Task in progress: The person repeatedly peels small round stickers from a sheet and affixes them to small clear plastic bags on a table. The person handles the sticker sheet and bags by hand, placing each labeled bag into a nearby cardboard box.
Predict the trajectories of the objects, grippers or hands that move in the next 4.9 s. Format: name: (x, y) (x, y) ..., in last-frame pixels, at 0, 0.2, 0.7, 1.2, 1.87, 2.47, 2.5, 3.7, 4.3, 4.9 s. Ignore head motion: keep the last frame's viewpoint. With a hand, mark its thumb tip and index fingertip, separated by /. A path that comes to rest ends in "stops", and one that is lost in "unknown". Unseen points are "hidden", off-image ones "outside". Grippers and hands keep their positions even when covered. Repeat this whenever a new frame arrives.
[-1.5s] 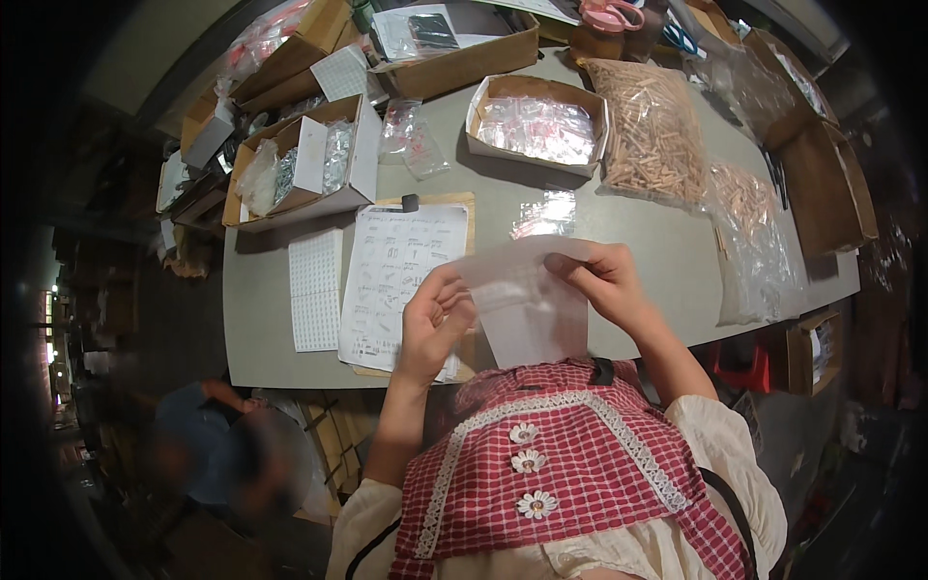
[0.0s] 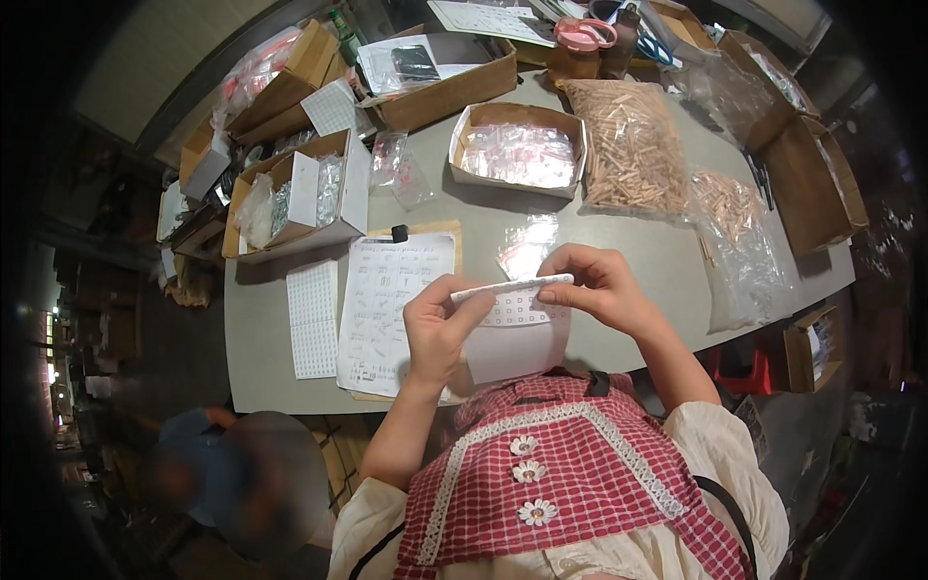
white sticker sheet: (513, 328) (517, 319) (506, 313) (508, 311) (504, 325) (496, 335) (495, 334) (497, 329) (499, 328) (508, 315)
small clear plastic bag: hidden hidden hidden hidden (541, 225) (538, 214) (537, 214) (552, 213) (594, 235) (554, 151)
left hand: (489, 299)/(488, 291) (487, 298)/(487, 289) (494, 287)/(495, 277) (494, 284)/(493, 276) (496, 292)/(495, 289) (481, 297)/(481, 295) (481, 296)/(482, 294) (481, 293)/(480, 292) (480, 289)/(480, 288) (491, 280)/(490, 280)
right hand: (542, 294)/(539, 283) (549, 288)/(549, 283) (548, 282)/(553, 267) (555, 275)/(554, 267) (553, 293)/(549, 279) (550, 217)/(554, 218) (549, 218)/(553, 219) (557, 212)/(564, 201) (613, 246)/(606, 225) (555, 155)/(568, 145)

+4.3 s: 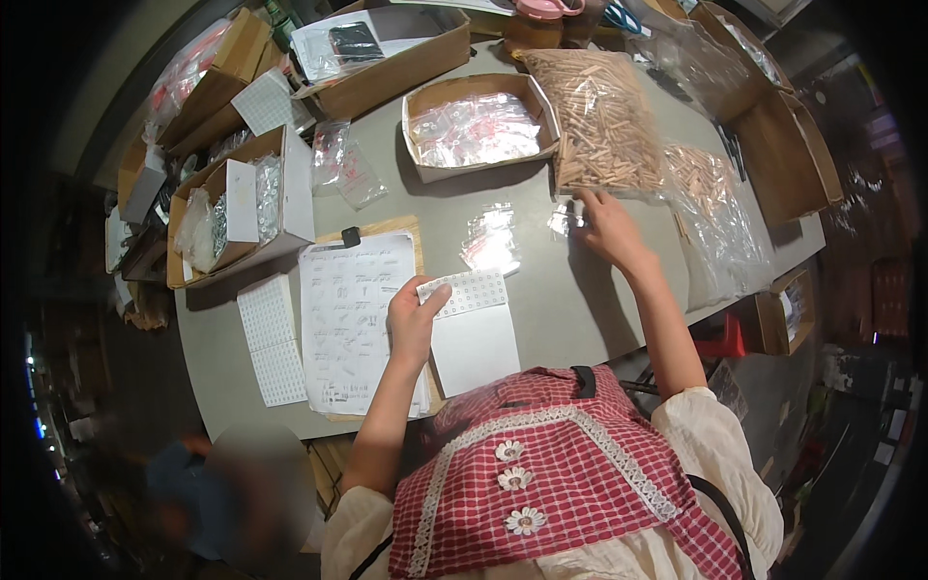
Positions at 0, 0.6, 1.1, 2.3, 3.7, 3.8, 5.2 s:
small clear plastic bag: (566, 219) (521, 132) hidden hidden hidden hidden hidden
left hand: (447, 288)/(446, 287) (459, 278)/(457, 277) (471, 280)/(469, 277) (467, 285)/(464, 285) (465, 280)/(470, 289) (465, 282)/(469, 289) (459, 287)/(462, 294)
right hand: (585, 228)/(576, 205) (521, 134)/(534, 123) (504, 274)/(494, 264) (517, 225)/(517, 216) (507, 239)/(511, 231) (509, 236)/(512, 229) (487, 293)/(476, 276)

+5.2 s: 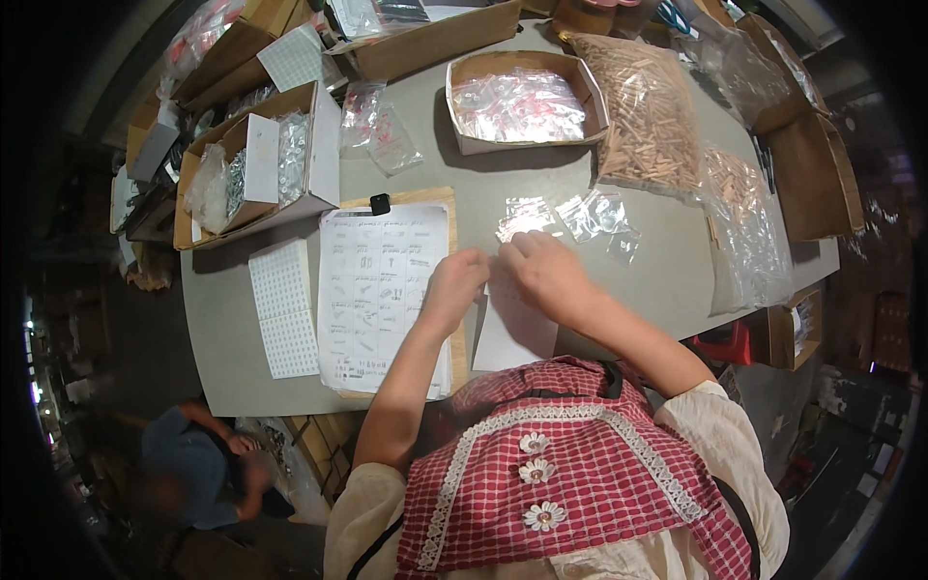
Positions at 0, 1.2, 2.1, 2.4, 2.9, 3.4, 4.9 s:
white sticker sheet: (513, 316) (521, 310) (521, 309) (524, 311) (525, 318) (532, 312) (511, 320)
small clear plastic bag: (528, 209) (532, 183) (547, 178) stops
small clear plastic bag: hidden hidden (564, 224) (582, 220) (591, 222) stops
left hand: (490, 266)/(491, 275) (494, 260)/(494, 272) (490, 263)/(494, 272) (495, 266)/(497, 271) (504, 269)/(512, 276) (505, 272)/(510, 285) (505, 283)/(504, 278)
right hand: (520, 276)/(510, 258) (567, 181)/(574, 182) (579, 233)/(574, 218) (584, 225)/(599, 211) (532, 285)/(526, 264) (559, 250)/(555, 236) (545, 290)/(554, 281)

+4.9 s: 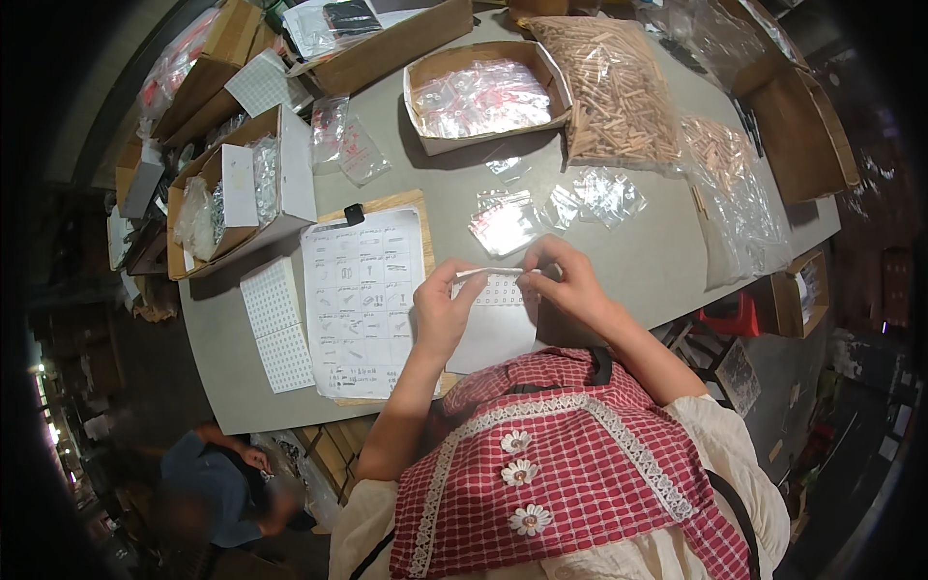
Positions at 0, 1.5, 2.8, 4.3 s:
small clear plastic bag: hidden (574, 227) (512, 130) hidden
left hand: (482, 278)/(482, 273) (467, 274)/(467, 270) stops
right hand: (524, 281)/(533, 271) (602, 218)/(582, 192) (497, 85)/(507, 63) (505, 228)/(491, 178)

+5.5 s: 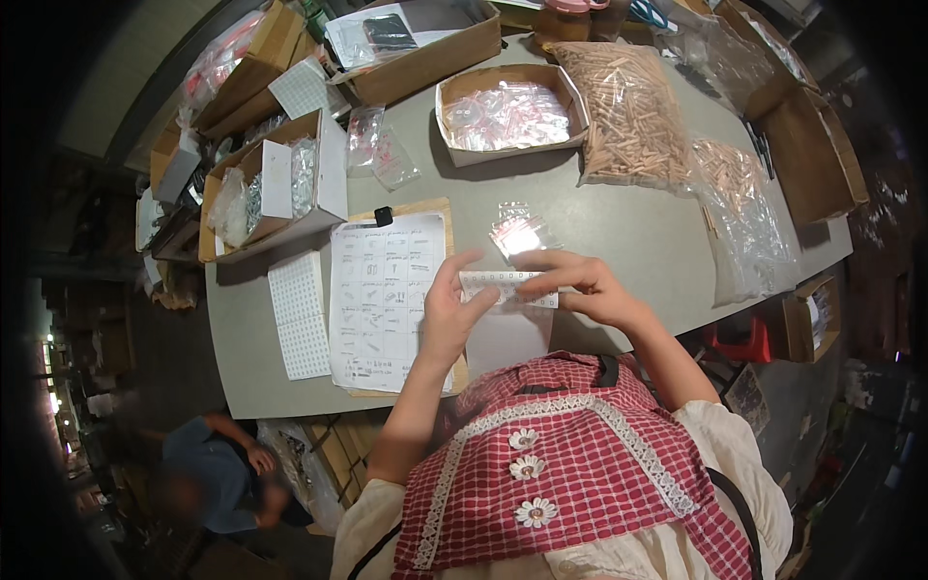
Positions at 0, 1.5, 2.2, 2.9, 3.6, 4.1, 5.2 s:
white sticker sheet: (510, 315) (510, 317) (504, 320) (500, 319) (472, 325) (473, 326) (513, 314)
small clear plastic bag: hidden hidden hidden (532, 234) (558, 230) (549, 225) (601, 219)
left hand: (493, 290)/(482, 254) (494, 283)/(493, 284) (494, 283)/(494, 285) (484, 279)/(486, 279) (433, 288)/(436, 286) (431, 289)/(434, 285) (489, 273)/(488, 272)
right hand: (556, 293)/(524, 279) (528, 284)/(534, 276) (526, 287)/(522, 274) (543, 292)/(528, 281) (572, 232)/(582, 219) (561, 222)/(560, 211) (589, 229)/(598, 216)

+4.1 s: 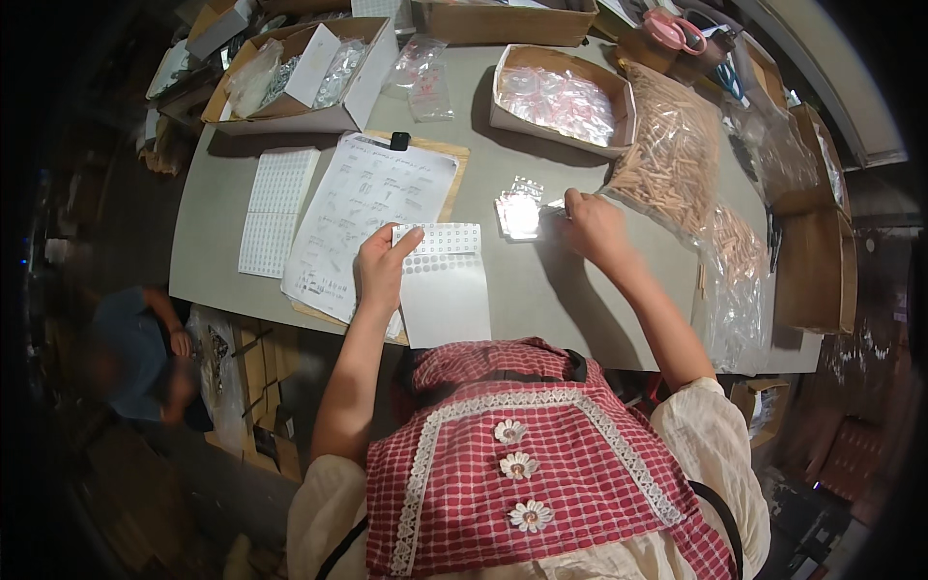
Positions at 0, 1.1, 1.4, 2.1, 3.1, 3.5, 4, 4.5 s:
white sticker sheet: (442, 283) (488, 286) (498, 289) (496, 291) (493, 291) stops
small clear plastic bag: (555, 217) (611, 230) (629, 235) stops
left hand: (417, 230)/(421, 228) (481, 237)/(479, 236) (498, 247)/(494, 242) (491, 249)/(491, 249) (483, 246)/(482, 250) (480, 248)/(477, 253) stops
right hand: (567, 220)/(570, 210) (592, 238)/(604, 229) (552, 271)/(550, 252) (544, 270)/(544, 259) (538, 265)/(543, 251) (535, 269)/(543, 260) stops

